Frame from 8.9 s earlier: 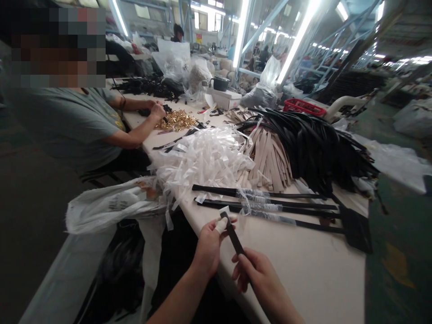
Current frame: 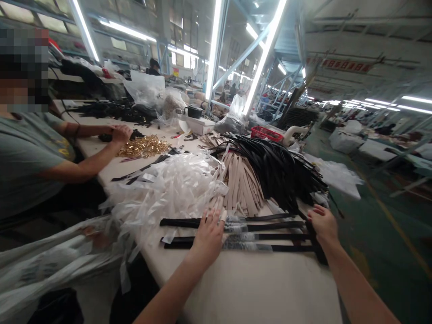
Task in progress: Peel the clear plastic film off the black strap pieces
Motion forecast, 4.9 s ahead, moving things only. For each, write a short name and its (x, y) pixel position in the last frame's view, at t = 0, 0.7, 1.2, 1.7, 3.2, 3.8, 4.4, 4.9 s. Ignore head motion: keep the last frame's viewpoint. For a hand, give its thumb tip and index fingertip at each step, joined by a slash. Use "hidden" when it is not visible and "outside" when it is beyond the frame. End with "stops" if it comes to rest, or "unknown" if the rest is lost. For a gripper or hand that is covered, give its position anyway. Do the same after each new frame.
black strap: (238, 221) (227, 220) (227, 220) (227, 220) hidden hidden hidden hidden
black strap: hidden (269, 173) (265, 194) (256, 236) (236, 264) (240, 286) outside outside
clear plastic sleeve: hidden hidden hidden hidden (199, 202) (215, 248) (209, 242) (215, 246)
left hand: (227, 232)/(229, 219) (234, 249)/(235, 228) (220, 231)/(224, 222) (194, 208)/(197, 208) (192, 148)/(189, 147) (211, 261)/(219, 269) (219, 256)/(220, 260) (223, 267)/(225, 272)

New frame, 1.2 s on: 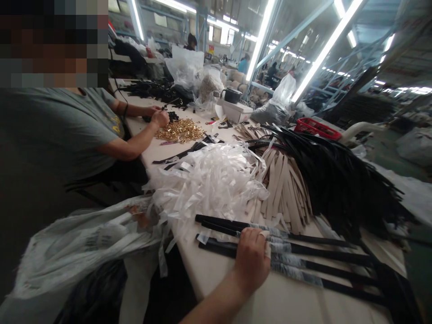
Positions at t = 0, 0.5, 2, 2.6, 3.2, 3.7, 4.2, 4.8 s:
black strap: (333, 216) (338, 288) (284, 294) outside outside outside outside outside
clear plastic sleeve: hidden hidden (237, 202) (261, 269) (254, 259) (263, 268) (255, 262) (260, 270)
left hand: (265, 247)/(270, 237) (233, 210)/(236, 210) (239, 139)/(234, 137) (258, 286)/(264, 295) (268, 282)/(266, 285) (276, 302)/(275, 305) (263, 292)/(268, 294) (275, 308)/(276, 311)

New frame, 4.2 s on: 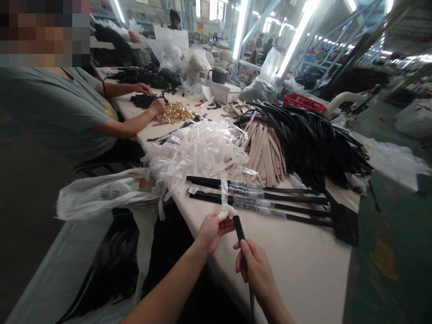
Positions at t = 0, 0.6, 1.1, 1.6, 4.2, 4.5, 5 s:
black strap: (246, 261) (235, 248) (226, 233) (239, 242) (251, 261) (253, 266) (253, 256)
clear plastic sleeve: (225, 197) (225, 198) (214, 189) (227, 197) (238, 209) (240, 218) (249, 232)
left hand: (229, 213)/(233, 215) (232, 214)/(236, 220) (228, 215)/(231, 220) (232, 211)/(241, 218) (244, 216)/(250, 219) (245, 230)/(252, 235) (254, 240)/(256, 242)

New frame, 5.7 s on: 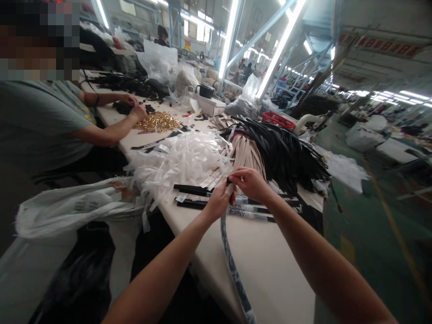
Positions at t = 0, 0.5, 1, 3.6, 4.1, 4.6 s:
black strap: (229, 259) (241, 211) (240, 191) hidden hidden hidden
clear plastic sleeve: (229, 259) (222, 240) (239, 189) hidden hidden hidden
black strap: hidden hidden hidden (236, 222) (234, 240) (230, 249)
clear plastic sleeve: hidden hidden hidden (224, 205) (220, 199) (217, 198)
left hand: (235, 186)/(236, 195) (246, 215)/(247, 222) (238, 205)/(241, 193) (228, 215)/(231, 219) (225, 208)/(228, 211) (223, 204)/(228, 211)
right hand: (233, 178)/(230, 181) (347, 147)/(340, 147) (311, 193)/(312, 192) (225, 220)/(223, 223) (228, 213)/(224, 220) (225, 217)/(217, 228)

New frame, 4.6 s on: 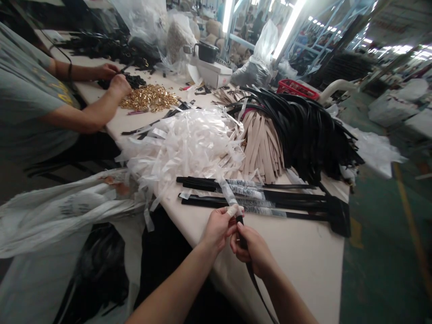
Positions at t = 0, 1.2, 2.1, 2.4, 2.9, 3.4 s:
black strap: (248, 263) (259, 273) (269, 294) stops
clear plastic sleeve: (229, 195) (239, 215) (241, 221) (249, 231) (249, 233) (252, 230)
left hand: (237, 205)/(243, 211) (254, 240)/(258, 246) (262, 253)/(269, 265) (267, 252)/(273, 256) (260, 246)/(266, 251) (259, 234)/(263, 236)
right hand: (240, 222)/(231, 233) (261, 280)/(249, 284) (271, 299)/(256, 306) (272, 302)/(257, 308) (272, 297)/(257, 308) (268, 291)/(254, 298)

